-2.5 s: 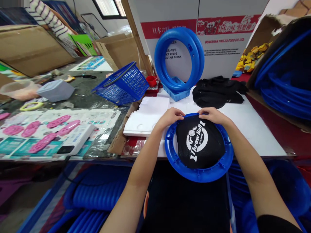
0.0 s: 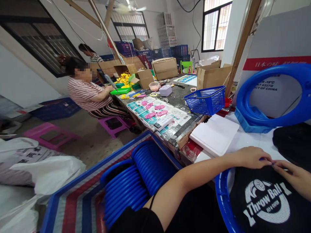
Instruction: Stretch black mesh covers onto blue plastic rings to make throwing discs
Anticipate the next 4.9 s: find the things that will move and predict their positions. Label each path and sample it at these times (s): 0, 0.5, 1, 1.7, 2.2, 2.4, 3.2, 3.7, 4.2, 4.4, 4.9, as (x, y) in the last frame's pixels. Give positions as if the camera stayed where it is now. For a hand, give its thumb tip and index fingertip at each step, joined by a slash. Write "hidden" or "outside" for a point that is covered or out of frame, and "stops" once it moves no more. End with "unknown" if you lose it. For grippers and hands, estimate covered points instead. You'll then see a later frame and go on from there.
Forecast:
blue plastic ring with black Throw Ball mesh cover: (263, 202) (265, 204) (265, 201) (288, 194) (267, 172) (267, 180) (268, 203) (269, 205) (273, 207) (272, 207) (271, 205)
left hand: (271, 164)/(272, 163) (272, 172)/(271, 169) (272, 170)/(277, 168) (273, 178)/(275, 172) (255, 152)/(256, 147) (261, 160)/(257, 149) (263, 162)/(259, 159) (261, 156)/(259, 157) (258, 156)/(259, 157) (255, 155)/(258, 156) (254, 154)/(256, 155)

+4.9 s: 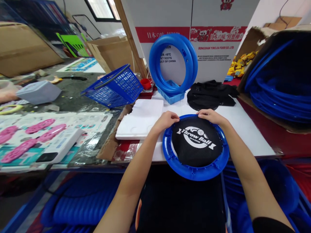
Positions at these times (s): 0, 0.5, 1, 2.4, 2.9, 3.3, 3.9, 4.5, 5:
blue plastic ring with black Throw Ball mesh cover: (196, 146) (196, 146) (195, 146) (196, 145) (195, 147) (196, 149) (195, 148) (197, 153) (197, 154)
left hand: (178, 120)/(180, 121) (179, 120)/(180, 120) (179, 120)/(179, 120) (183, 120)/(183, 120) (187, 119)/(188, 120) (185, 120)/(185, 121) (184, 119)/(185, 119) (185, 121)/(187, 121) (185, 122)/(188, 123)
right hand: (198, 116)/(196, 116) (197, 115)/(196, 116) (197, 116)/(195, 117) (206, 120)/(205, 121) (195, 118)/(193, 119) (195, 117)/(194, 120) (194, 118)/(195, 120) (197, 121)/(197, 123) (191, 121)/(191, 123)

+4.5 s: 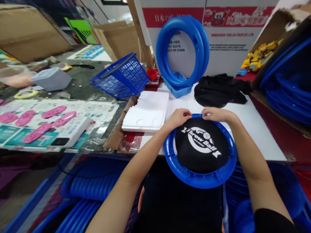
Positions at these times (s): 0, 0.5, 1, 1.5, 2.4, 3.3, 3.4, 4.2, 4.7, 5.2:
blue plastic ring with black Throw Ball mesh cover: (200, 150) (200, 151) (199, 150) (199, 150) (195, 136) (199, 141) (197, 143) stops
left hand: (190, 116)/(192, 117) (190, 117)/(193, 119) (192, 117)/(192, 119) (193, 120)/(194, 119) (192, 123)/(182, 122) (189, 122)/(184, 121) (189, 120)/(186, 119) (187, 115)/(188, 116) (188, 117)/(188, 117) (185, 116)/(186, 117)
right hand: (202, 117)/(202, 119) (196, 117)/(196, 118) (196, 117)/(196, 118) (199, 123)/(196, 119) (200, 120)/(195, 112) (203, 117)/(203, 116) (204, 120)/(205, 119) (206, 115)/(206, 116) (206, 115)/(207, 117) (205, 115)/(202, 116)

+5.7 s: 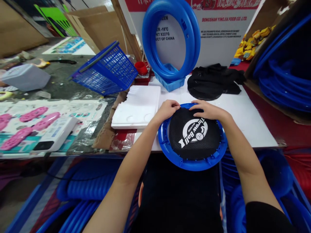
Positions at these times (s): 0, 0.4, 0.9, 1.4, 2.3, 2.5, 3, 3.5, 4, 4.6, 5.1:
blue plastic ring with black Throw Ball mesh cover: (192, 136) (193, 136) (193, 135) (193, 146) stops
left hand: (179, 107)/(181, 109) (179, 108)/(181, 106) (181, 107)/(185, 109) (190, 117)/(190, 117) (189, 119)/(187, 119) (187, 115)/(187, 116) (185, 114)/(187, 115) stops
right hand: (195, 115)/(190, 111) (194, 113)/(194, 112) (196, 107)/(197, 106) (196, 113)/(196, 113) (198, 116)/(201, 116) (197, 114)/(200, 115) (196, 114)/(198, 114) (196, 113)/(197, 114) (195, 113)/(196, 114) (196, 114)/(197, 114) (191, 114)/(192, 114)

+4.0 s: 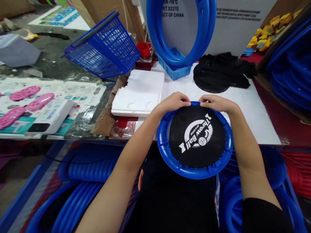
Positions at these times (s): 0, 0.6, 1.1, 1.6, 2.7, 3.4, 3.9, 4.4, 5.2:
blue plastic ring with black Throw Ball mesh cover: (195, 139) (195, 139) (194, 139) (193, 138) (197, 133) (194, 135) (195, 137) (195, 137) (192, 135)
left hand: (190, 105)/(191, 106) (190, 104)/(191, 106) (191, 103)/(192, 106) (189, 103)/(192, 103) (192, 103)/(192, 102) (195, 106)/(195, 108) (198, 107)/(194, 108) (192, 104)/(192, 106) (192, 108)/(188, 109)
right hand: (200, 105)/(201, 106) (201, 105)/(202, 106) (197, 105)/(197, 106) (196, 103)/(195, 104) (206, 106)/(206, 103) (197, 106)/(196, 105) (200, 104)/(201, 105) (199, 103)/(200, 103) (198, 101)/(199, 102)

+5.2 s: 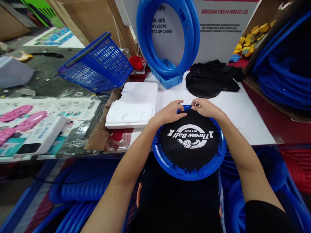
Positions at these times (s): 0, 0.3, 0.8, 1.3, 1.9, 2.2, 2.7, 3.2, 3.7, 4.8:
left hand: (186, 115)/(182, 116) (185, 115)/(181, 117) (185, 118)/(185, 119) (184, 115)/(181, 115) (178, 113)/(177, 113) (177, 107)/(177, 108) (175, 107)/(176, 108) (175, 107)/(177, 107) (175, 108)/(177, 108) (180, 110)/(183, 111)
right hand: (192, 108)/(193, 109) (194, 109)/(195, 110) (192, 121)/(189, 119) (194, 112)/(196, 112) (197, 109)/(199, 110) (197, 107)/(200, 108) (197, 107)/(199, 108) (198, 108)/(200, 109) (198, 107)/(200, 108) (196, 108)/(197, 109)

